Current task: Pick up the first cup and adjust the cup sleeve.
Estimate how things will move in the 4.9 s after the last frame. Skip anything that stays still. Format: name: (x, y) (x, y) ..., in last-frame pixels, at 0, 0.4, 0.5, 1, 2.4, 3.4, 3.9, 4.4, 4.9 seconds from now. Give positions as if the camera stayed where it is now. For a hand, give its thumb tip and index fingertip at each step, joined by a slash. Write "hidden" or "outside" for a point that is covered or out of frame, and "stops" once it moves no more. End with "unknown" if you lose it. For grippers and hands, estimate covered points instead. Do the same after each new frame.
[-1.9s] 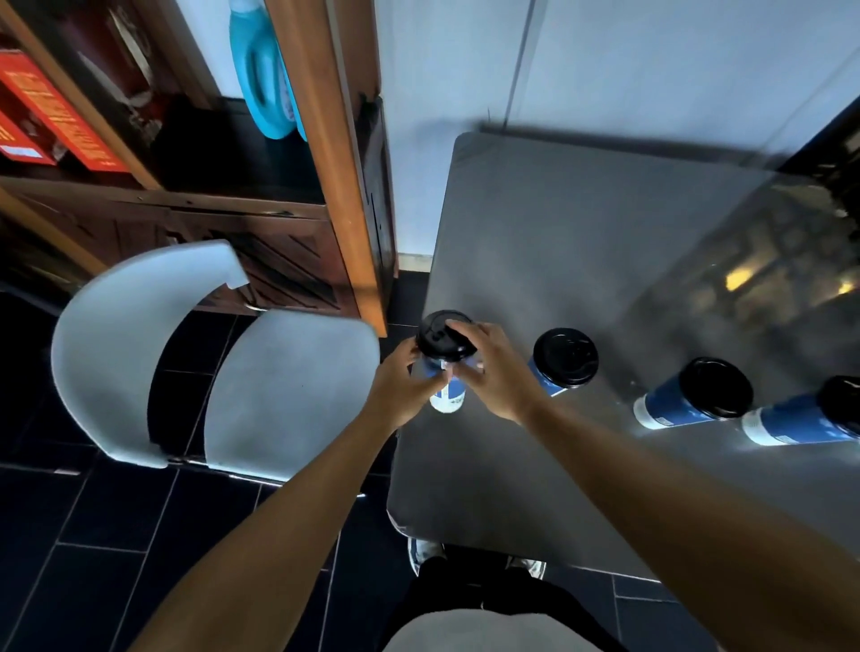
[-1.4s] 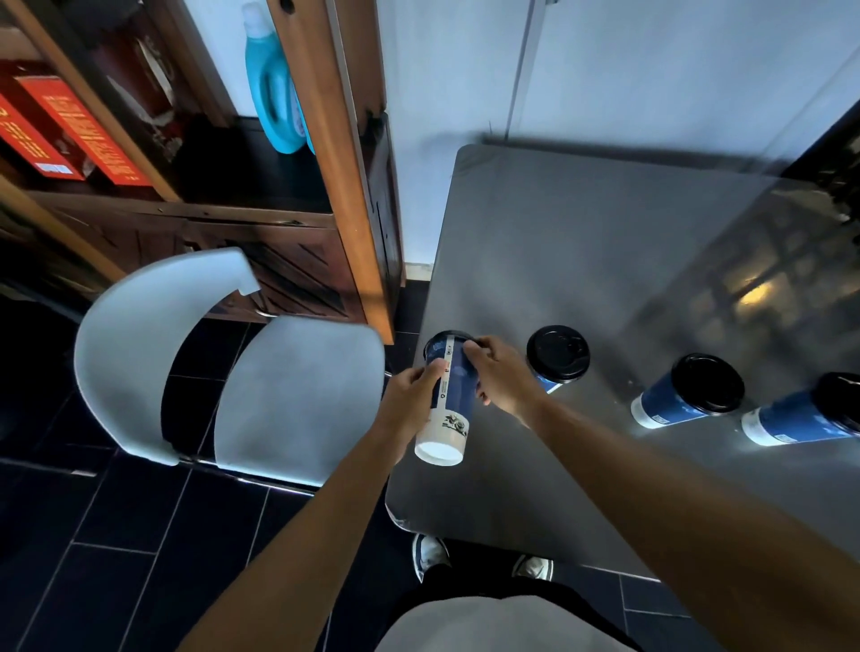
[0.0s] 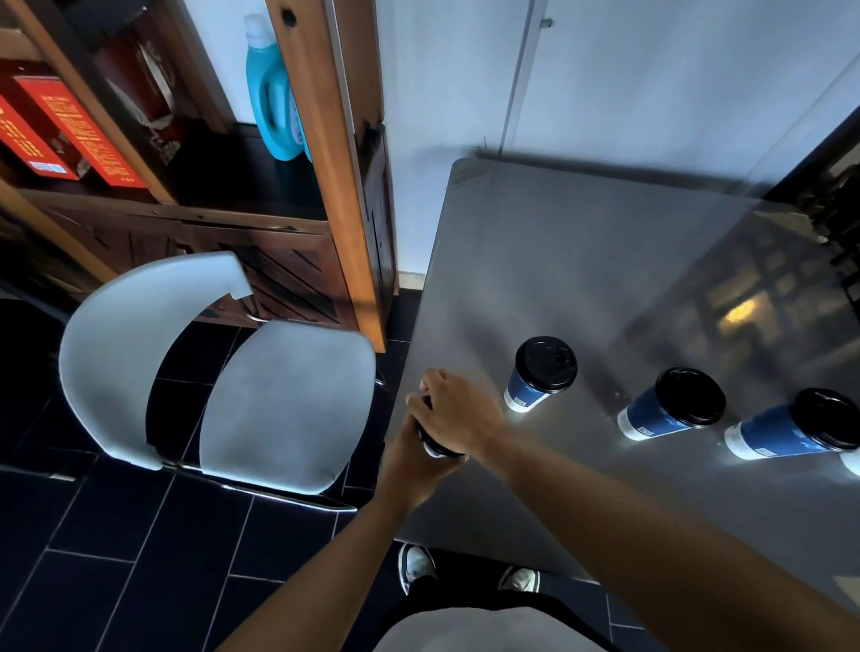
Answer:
blue paper cup with black lid: (434, 433) (423, 419) (420, 420) (431, 429) (453, 459) (455, 458) (456, 445) (459, 453) (454, 441)
right hand: (411, 397)/(422, 390) (407, 394)/(416, 396) (407, 399)/(415, 399) (419, 391)/(419, 379) (469, 391)/(467, 415) (464, 393)/(461, 416) (476, 384)/(461, 406) (471, 383)/(464, 405) (479, 376)/(462, 394)

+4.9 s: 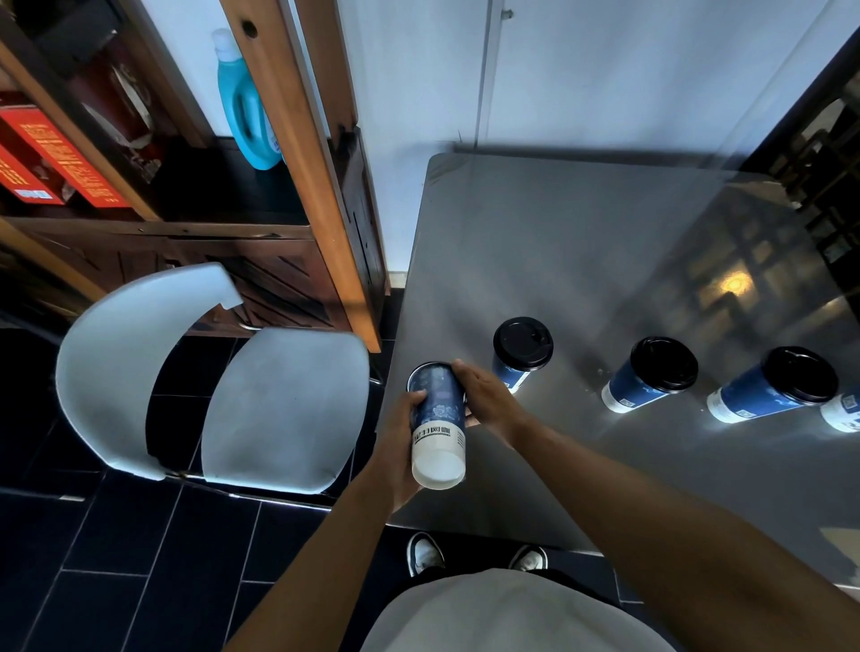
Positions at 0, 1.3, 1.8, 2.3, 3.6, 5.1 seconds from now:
blue paper cup with black lid: (437, 423) (441, 427) (440, 414) (441, 428) (409, 287) (432, 235)
left hand: (434, 395)/(452, 403) (444, 399)/(445, 412) (428, 389)/(461, 409) (439, 395)/(449, 414) (403, 310)/(406, 288) (431, 274)/(408, 249)
right hand: (457, 359)/(443, 378) (455, 363)/(454, 382) (457, 360)/(454, 377) (449, 364)/(449, 379) (427, 293)/(424, 271) (449, 257)/(457, 226)

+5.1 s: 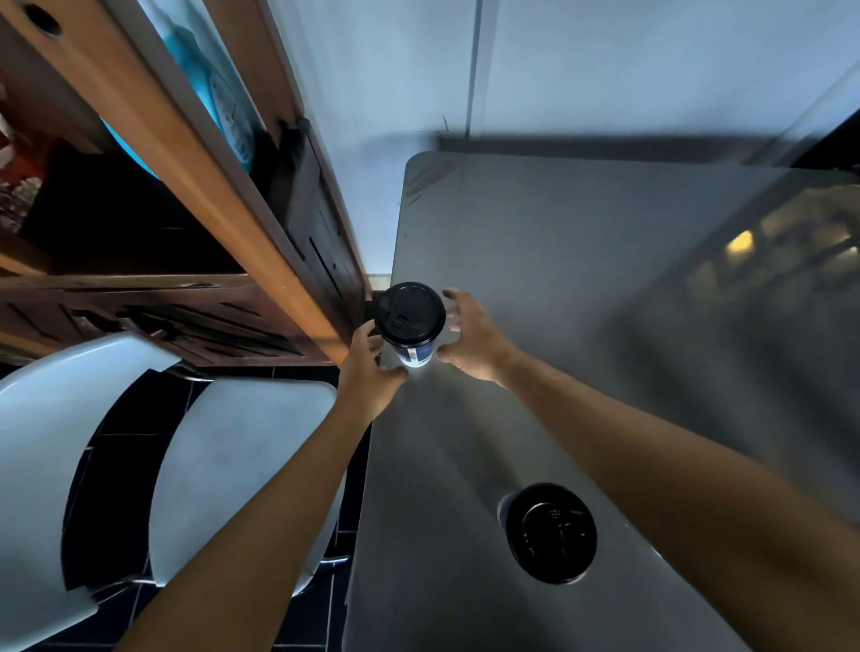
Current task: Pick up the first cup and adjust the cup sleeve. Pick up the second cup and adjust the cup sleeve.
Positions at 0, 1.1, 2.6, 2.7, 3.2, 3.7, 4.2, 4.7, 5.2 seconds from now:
blue paper cup with black lid: (411, 324) (418, 345) stops
blue paper cup with black lid: (546, 530) (556, 538) (589, 651) outside outside (580, 625) (563, 636) (563, 642) outside
left hand: (413, 377)/(379, 330) (566, 603)/(539, 524) (589, 611)/(587, 598) (605, 635)/(580, 610) outside/(587, 618) outside/(549, 585) outside/(581, 648) outside/(581, 628) outside/(561, 632)
right hand: (438, 357)/(447, 299) (604, 545)/(579, 513) (614, 594)/(587, 598) (627, 635)/(598, 619) (614, 636)/(583, 585) outside/(597, 580) outside/(578, 605) outside/(570, 588) (638, 630)/(602, 600)

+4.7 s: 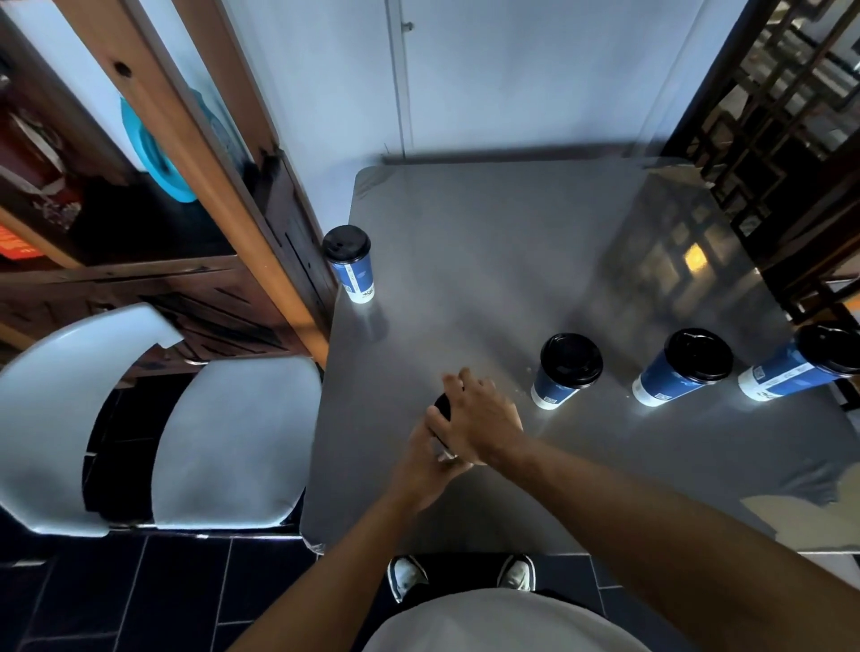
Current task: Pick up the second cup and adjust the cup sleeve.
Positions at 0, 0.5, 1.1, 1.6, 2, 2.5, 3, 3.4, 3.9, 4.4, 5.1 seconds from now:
blue paper cup with black lid: (445, 422) (461, 437) (453, 429) (456, 431) (451, 427) (453, 417) (453, 425) (459, 411) (462, 415) (462, 415) (451, 405)
left hand: (476, 458)/(459, 417) (464, 434)/(444, 417) (430, 405)/(449, 420) (464, 395)/(451, 415) (448, 387)/(454, 410) (449, 395)/(449, 406) (460, 394)/(458, 410) (453, 383)/(465, 402) (467, 392)/(464, 401) (465, 382)/(477, 393) (456, 399)/(443, 388)
right hand: (428, 406)/(446, 384) (474, 379)/(457, 373) (467, 365)/(455, 371) (469, 362)/(457, 387) (465, 373)/(454, 387) (465, 369)/(456, 379) (468, 369)/(458, 379) (481, 370)/(469, 373) (477, 366)/(467, 372) (479, 366)/(466, 366) (464, 355)/(451, 357)

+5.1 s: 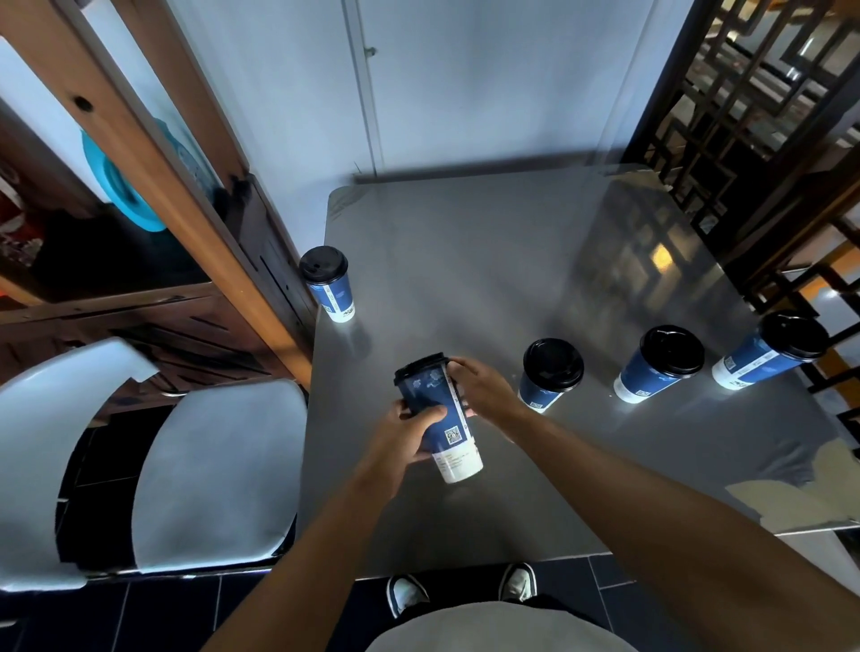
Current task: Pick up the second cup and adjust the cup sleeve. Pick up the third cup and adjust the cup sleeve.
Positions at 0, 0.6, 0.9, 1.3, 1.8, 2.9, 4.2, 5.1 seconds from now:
blue paper cup with black lid: (439, 418) (428, 311) (437, 278) (439, 266) (440, 266) (441, 274) stops
blue paper cup with black lid: (550, 375) (550, 375) (550, 375) (550, 375) (550, 375) (550, 375) (555, 397) (547, 406)
left hand: (444, 412)/(430, 402) (441, 337)/(422, 307) (446, 305)/(430, 286) (446, 295)/(432, 272) (449, 296)/(437, 270) (475, 382)/(470, 351) (558, 381)/(548, 379) (551, 363)/(546, 376)
right hand: (449, 368)/(436, 370) (438, 293)/(439, 290) (448, 266)/(446, 266) (449, 254)/(449, 255) (449, 252)/(448, 255) (559, 318)/(562, 303) (566, 332)/(557, 348) (555, 340)/(544, 368)

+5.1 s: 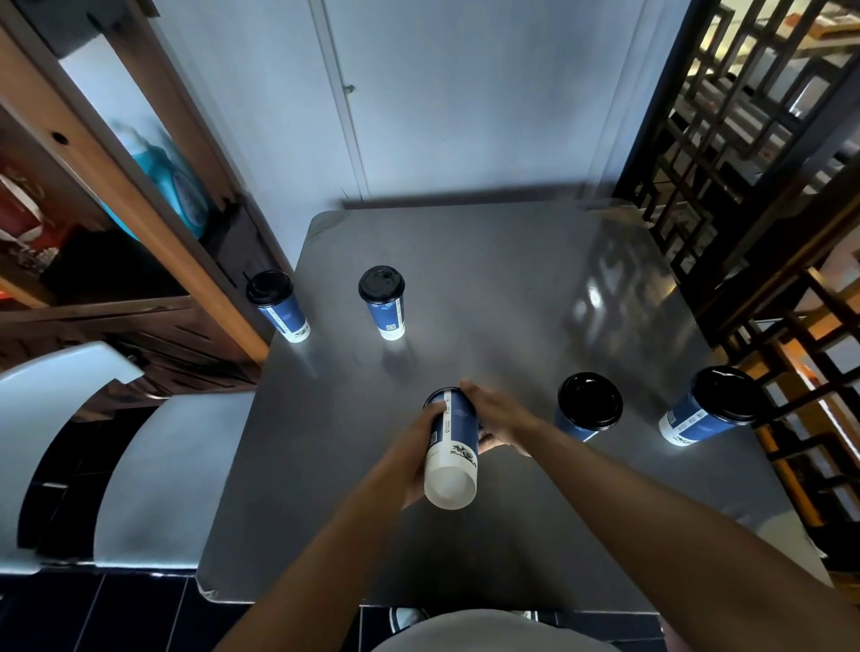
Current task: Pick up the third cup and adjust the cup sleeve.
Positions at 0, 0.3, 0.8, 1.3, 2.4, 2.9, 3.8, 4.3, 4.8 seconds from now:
blue paper cup with black lid: (451, 446) (451, 447) (451, 451) (456, 451) (444, 459) (454, 468) (440, 461) (437, 466) (442, 476)
left hand: (451, 403)/(458, 414) (457, 406)/(458, 416) (456, 410)/(455, 429) (474, 472)/(455, 427) (460, 495)/(454, 457) (459, 476)/(450, 453) (427, 438)/(456, 471) (428, 438)/(457, 472) (416, 436)/(455, 495)
right hand: (462, 380)/(454, 407) (461, 380)/(455, 411) (461, 384)/(451, 408) (448, 404)/(449, 394) (431, 432)/(440, 433) (463, 405)/(449, 409) (477, 432)/(460, 429) (469, 433)/(456, 442) (464, 432)/(450, 436)

